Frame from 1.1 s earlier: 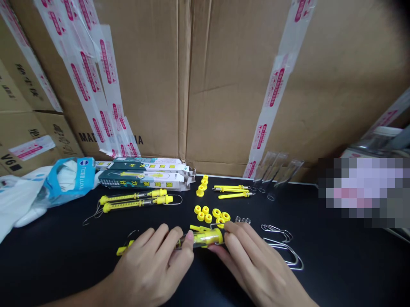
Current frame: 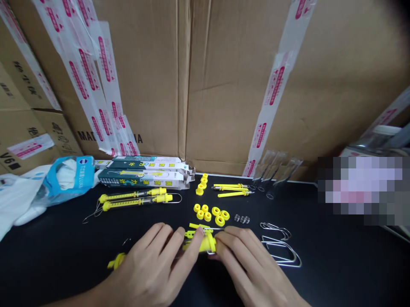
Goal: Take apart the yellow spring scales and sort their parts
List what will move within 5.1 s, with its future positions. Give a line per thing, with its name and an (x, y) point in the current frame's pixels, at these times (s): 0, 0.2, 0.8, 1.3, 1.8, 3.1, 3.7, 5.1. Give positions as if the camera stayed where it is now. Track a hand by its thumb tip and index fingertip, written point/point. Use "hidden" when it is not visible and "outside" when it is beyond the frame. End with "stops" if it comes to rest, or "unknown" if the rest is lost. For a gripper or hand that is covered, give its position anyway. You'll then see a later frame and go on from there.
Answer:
yellow spring scale with hook: (163, 253) (160, 249) (157, 259) (157, 267) (159, 268) (159, 263) (159, 256) (159, 261)
metal U-shaped handle: (227, 245) (226, 246) (225, 253) (225, 261) (226, 263) hidden (215, 250) (216, 254)
yellow end cap: (208, 243) (207, 244) (209, 254) (212, 261) (215, 262) (208, 255) (200, 251) (196, 254)
clear plastic tube: (168, 252) (163, 248) (163, 258) (164, 266) (166, 267) (164, 262) hidden (160, 261)
left hand: (180, 254)/(200, 233) (179, 255)/(198, 235) (182, 257)/(202, 240) (184, 262)/(201, 247) (180, 266)/(204, 248) (168, 269)/(194, 246) (190, 243)/(192, 242) (225, 235)/(205, 257)
right hand: (230, 256)/(210, 250) (227, 257)/(212, 264) (212, 262)/(220, 285) (209, 263)/(229, 294) (212, 263)/(240, 300) (209, 262)/(223, 282) (221, 259)/(208, 254) (200, 273)/(210, 271)

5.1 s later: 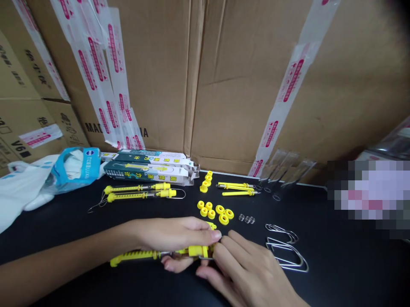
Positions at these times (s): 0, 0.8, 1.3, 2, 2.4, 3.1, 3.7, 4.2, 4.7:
yellow spring scale with hook: (161, 254) (157, 259) (156, 259) (163, 256) (162, 256) (161, 264) (162, 265) (160, 258) (168, 245)
metal U-shaped handle: (219, 252) (217, 244) (216, 252) (222, 246) (223, 247) (223, 248) (225, 249) (221, 234) (233, 245)
yellow end cap: (200, 251) (200, 246) (199, 249) (205, 250) (205, 252) (205, 251) (206, 254) (208, 236) (214, 240)
clear plastic tube: (163, 254) (158, 259) (158, 258) (164, 256) (164, 256) (163, 263) (164, 265) hidden hidden
left hand: (230, 233)/(208, 254) (221, 227)/(207, 254) (218, 233)/(209, 249) (231, 233)/(212, 255) (229, 237)/(213, 260) (225, 227)/(214, 252) (232, 233)/(218, 258) (238, 249)/(217, 249) (212, 257)/(198, 247)
right hand: (202, 270)/(213, 268) (215, 254)/(210, 258) (222, 265)/(222, 285) (224, 259)/(219, 267) (231, 254)/(228, 275) (219, 263)/(224, 279) (220, 262)/(226, 284) (223, 257)/(218, 253) (243, 254)/(226, 227)

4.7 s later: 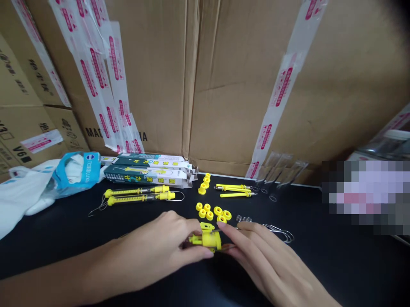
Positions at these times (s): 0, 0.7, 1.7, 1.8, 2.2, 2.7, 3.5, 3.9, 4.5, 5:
yellow spring scale with hook: (168, 246) (170, 241) (164, 278) (165, 284) (160, 290) (160, 299) (163, 306) (160, 300) outside outside
metal U-shaped handle: (229, 245) (230, 241) (224, 240) (223, 242) (225, 262) (226, 272) (222, 249) (225, 256) (234, 272) (237, 282)
yellow end cap: (212, 240) (214, 241) (213, 252) (214, 256) (215, 276) (216, 285) (205, 262) (208, 269) (220, 281) (221, 286)
clear plastic tube: hidden (173, 241) (164, 278) (164, 285) (161, 291) (161, 300) (165, 305) (160, 300) outside outside
left hand: (210, 257)/(197, 248) (197, 243)/(202, 232) (235, 235)/(218, 251) (237, 238)/(218, 257) (245, 269)/(220, 269) (253, 291)/(222, 284) (219, 232)/(216, 258) (230, 239)/(215, 277) (234, 262)/(226, 292) (235, 270)/outside
right hand: (239, 252)/(222, 227) (225, 248)/(227, 254) (212, 268)/(217, 264) (215, 263)/(217, 267) (213, 280)/(218, 292) (219, 289)/outside (224, 275)/(207, 265) (214, 280)/(214, 280) (226, 287)/outside (227, 291)/outside

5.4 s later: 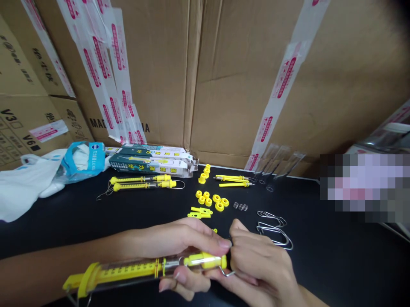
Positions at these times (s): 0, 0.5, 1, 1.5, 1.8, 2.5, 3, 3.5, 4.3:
yellow spring scale with hook: (154, 268) (155, 249) (159, 228) (160, 210) (164, 221) (166, 226) (172, 240) (170, 229) (175, 226)
metal U-shaped handle: (233, 259) (223, 236) (225, 221) (258, 193) (276, 203) (272, 232) (271, 235) (271, 241) hidden
yellow end cap: (216, 261) (211, 240) (208, 223) (196, 209) (200, 215) (203, 229) (209, 260) (207, 234) (217, 234)
clear plastic tube: (158, 268) (157, 249) hidden hidden hidden (170, 226) hidden hidden (178, 227)
flat yellow slotted connector: hidden hidden (208, 241) (208, 241) (208, 241) (211, 242) (208, 236) (203, 223) (202, 215)
left hand: (231, 249)/(225, 266) (224, 258)/(220, 242) (214, 230)/(193, 241) (196, 216)/(183, 220) (207, 244)/(191, 222) (192, 230)/(192, 227) (191, 256)/(214, 230) (186, 235)/(195, 227) (211, 236)/(207, 225)
right hand: (217, 265)/(258, 296) (225, 259)/(223, 267) (241, 229)/(219, 216) (262, 186)/(255, 193) (272, 191)/(277, 199) (266, 220)/(279, 229) (274, 233)/(266, 226) (278, 236)/(266, 233) (219, 234)/(212, 219)

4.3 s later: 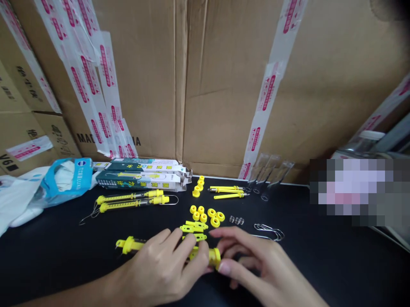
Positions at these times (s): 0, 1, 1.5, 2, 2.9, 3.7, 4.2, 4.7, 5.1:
yellow spring scale with hook: (168, 252) (162, 248) (159, 257) (157, 254) (155, 248) (152, 249) (147, 245) (147, 244) (152, 245)
yellow end cap: (214, 258) (223, 241) (242, 229) (254, 227) (272, 225) (276, 212) (253, 212) (211, 191) (207, 193)
clear plastic tube: (172, 252) (163, 248) (163, 259) (160, 256) (158, 250) (156, 250) (151, 245) (154, 242) (158, 242)
small metal coil spring: hidden hidden (222, 235) (222, 235) (248, 220) stops
left hand: (208, 261)/(203, 247) (204, 254)/(200, 232) (203, 265)/(208, 248) (198, 257)/(196, 259) (196, 248)/(193, 254) (197, 251)/(193, 247) (183, 239)/(190, 234) (180, 230)/(193, 222) (183, 234)/(198, 228)
right hand: (216, 260)/(207, 240) (219, 242)/(218, 237) (239, 232)/(226, 225) (245, 239)/(226, 228) (254, 222)/(243, 216) (262, 216)/(269, 202) (242, 213)/(242, 203) (208, 191)/(203, 184) (207, 192)/(204, 183)

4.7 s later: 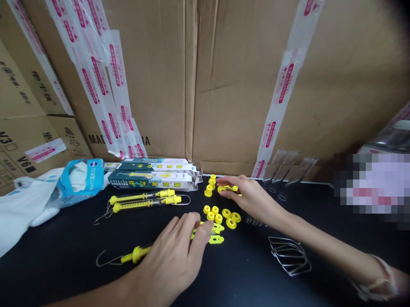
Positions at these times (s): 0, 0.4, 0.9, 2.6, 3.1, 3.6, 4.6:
yellow spring scale with hook: (163, 246) (167, 247) (184, 240) (204, 252) (207, 261) (191, 225) (185, 212)
yellow end cap: (225, 190) (220, 192) (215, 188) (218, 188) stops
clear plastic tube: (170, 244) (173, 244) (192, 241) (215, 254) (221, 264) (270, 226) (317, 184)
left hand: (196, 231)/(210, 223) (199, 236)/(214, 230) (213, 241)/(224, 244) (181, 228)/(178, 250) (178, 228)/(173, 263) (176, 202)/(163, 238) (184, 198)/(172, 234)

